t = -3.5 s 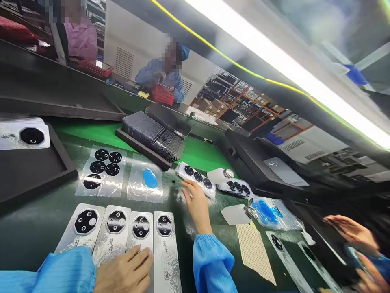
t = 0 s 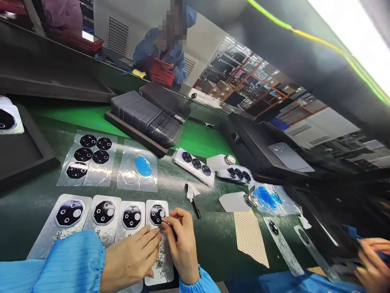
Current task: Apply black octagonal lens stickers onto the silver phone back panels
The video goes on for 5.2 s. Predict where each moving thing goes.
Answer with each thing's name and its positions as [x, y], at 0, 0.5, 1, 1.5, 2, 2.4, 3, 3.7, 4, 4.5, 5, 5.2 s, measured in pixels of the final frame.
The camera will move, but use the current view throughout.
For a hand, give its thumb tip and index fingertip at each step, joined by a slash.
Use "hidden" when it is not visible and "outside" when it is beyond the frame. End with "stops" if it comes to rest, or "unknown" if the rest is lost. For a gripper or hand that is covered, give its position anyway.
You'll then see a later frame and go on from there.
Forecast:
small black applicator tool: [165, 223] [163, 221] [165, 219] [166, 219] [167, 217] [165, 220] [162, 221] [162, 217] [163, 215] [162, 213] [179, 208] [171, 213]
left hand: [161, 270]/[161, 246] [158, 265]/[156, 251] [158, 262]/[156, 253] [158, 268]/[157, 253] [158, 267]/[157, 253] [159, 267]/[157, 249] [160, 256]/[156, 249] [152, 220]/[151, 230] [153, 222]/[152, 230] [152, 220]/[153, 228] [154, 214]/[159, 226] [149, 211]/[161, 220]
right hand: [170, 223]/[163, 220] [170, 221]/[162, 219] [171, 220]/[163, 219] [173, 221]/[164, 218] [174, 218]/[167, 216] [171, 221]/[166, 220] [168, 221]/[161, 220] [168, 215]/[162, 218] [168, 213]/[162, 216] [166, 213]/[161, 216] [185, 210]/[181, 212] [174, 214]/[171, 216]

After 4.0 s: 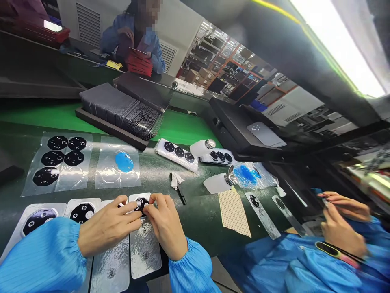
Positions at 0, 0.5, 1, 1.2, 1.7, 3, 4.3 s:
small black applicator tool: [145, 210] [145, 208] [160, 200] [154, 207] [145, 210] [151, 205] [146, 208]
left hand: [135, 219]/[134, 227] [133, 218]/[136, 225] [135, 211]/[141, 221] [130, 209]/[142, 215] [139, 218]/[138, 230] [139, 223]/[135, 234] [139, 224]/[134, 233]
right hand: [150, 208]/[145, 212] [149, 207]/[144, 211] [165, 201]/[162, 204] [157, 207]/[153, 210] [152, 209]/[146, 212] [156, 205]/[151, 206] [153, 207]/[146, 212]

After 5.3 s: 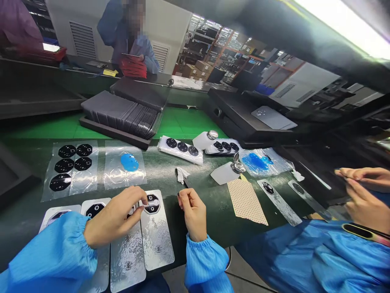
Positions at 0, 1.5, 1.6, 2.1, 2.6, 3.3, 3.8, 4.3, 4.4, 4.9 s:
small black applicator tool: [179, 195] [154, 199] [152, 199] [147, 200] [146, 200] [147, 200] [177, 195] [153, 206] [151, 208] [133, 215]
left hand: [140, 208]/[147, 210] [145, 220]/[144, 226] [144, 220]/[144, 226] [144, 220]/[145, 226] [144, 220]/[145, 225] [143, 221]/[144, 225] [136, 209]/[142, 212] [115, 239]/[120, 247] [116, 239]/[119, 247] [116, 238]/[119, 242]
right hand: [181, 190]/[179, 199] [161, 197]/[154, 199] [158, 197]/[152, 200] [155, 199]/[148, 202] [155, 199]/[147, 202] [153, 198]/[148, 201] [178, 200]/[174, 196] [157, 212]/[152, 203] [152, 214]/[149, 204] [141, 216]/[130, 216]

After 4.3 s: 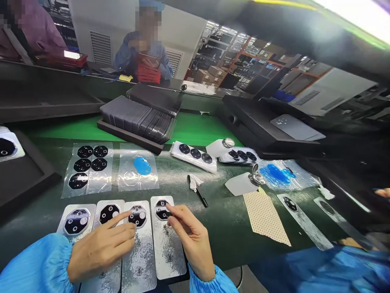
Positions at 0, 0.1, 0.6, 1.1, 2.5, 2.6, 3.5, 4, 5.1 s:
small black applicator tool: [168, 211] [165, 212] [147, 218] [142, 221] [151, 208] [149, 208] [150, 203] [136, 214] [131, 215]
left hand: [129, 240]/[133, 249] [130, 240]/[132, 248] [130, 239]/[132, 244] [130, 241]/[132, 244] [131, 240]/[131, 247] [132, 239]/[131, 248] [125, 231]/[127, 240] [126, 233]/[125, 242] [128, 233]/[127, 239]
right hand: [171, 218]/[166, 208] [165, 219]/[163, 208] [155, 220]/[144, 218] [152, 219]/[141, 221] [154, 207]/[147, 211] [154, 205]/[148, 207] [149, 204]/[147, 205] [142, 212]/[137, 212] [142, 213]/[131, 218]

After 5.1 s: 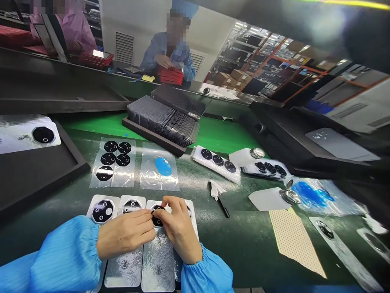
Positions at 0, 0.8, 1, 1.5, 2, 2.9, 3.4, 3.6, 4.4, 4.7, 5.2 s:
small black applicator tool: [154, 212] [183, 208] [180, 199] [179, 200] [171, 204] [128, 216] [129, 217] [129, 217] [130, 215] [159, 196] [153, 202]
left hand: [151, 229]/[148, 235] [149, 231]/[149, 239] [126, 241]/[127, 251] [122, 236]/[122, 244] [123, 234]/[123, 242] [124, 237]/[124, 241] [124, 235]/[123, 242] [123, 234]/[123, 241] [123, 234]/[121, 243] [122, 231]/[120, 244] [118, 230]/[121, 237]
right hand: [165, 212]/[154, 215] [188, 204]/[184, 214] [182, 203]/[178, 200] [181, 202]/[178, 202] [174, 205]/[170, 202] [140, 214]/[132, 218] [142, 214]/[132, 217] [142, 213]/[132, 217] [142, 210]/[133, 216] [162, 196]/[156, 195] [157, 198]/[151, 202]

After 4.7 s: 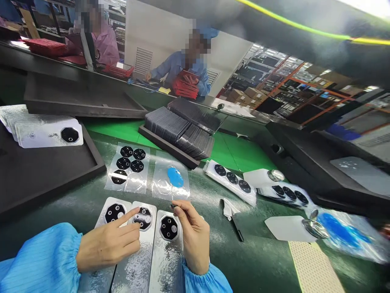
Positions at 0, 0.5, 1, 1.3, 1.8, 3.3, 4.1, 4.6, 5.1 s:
small black applicator tool: [174, 206] [167, 211] [168, 207] [163, 209] [138, 212] [166, 197] [168, 194] [167, 194] [147, 208]
left hand: [134, 236]/[130, 249] [131, 234]/[132, 242] [132, 231]/[134, 237] [132, 231]/[133, 238] [132, 231]/[132, 238] [132, 229]/[130, 241] [105, 240]/[108, 245] [102, 239]/[107, 243] [104, 239]/[106, 242]
right hand: [177, 206]/[171, 204] [172, 208]/[165, 210] [170, 209]/[168, 205] [166, 210]/[163, 210] [144, 212]/[138, 215] [170, 197]/[162, 196] [170, 197]/[168, 191] [168, 197]/[166, 192] [147, 210]/[147, 203]

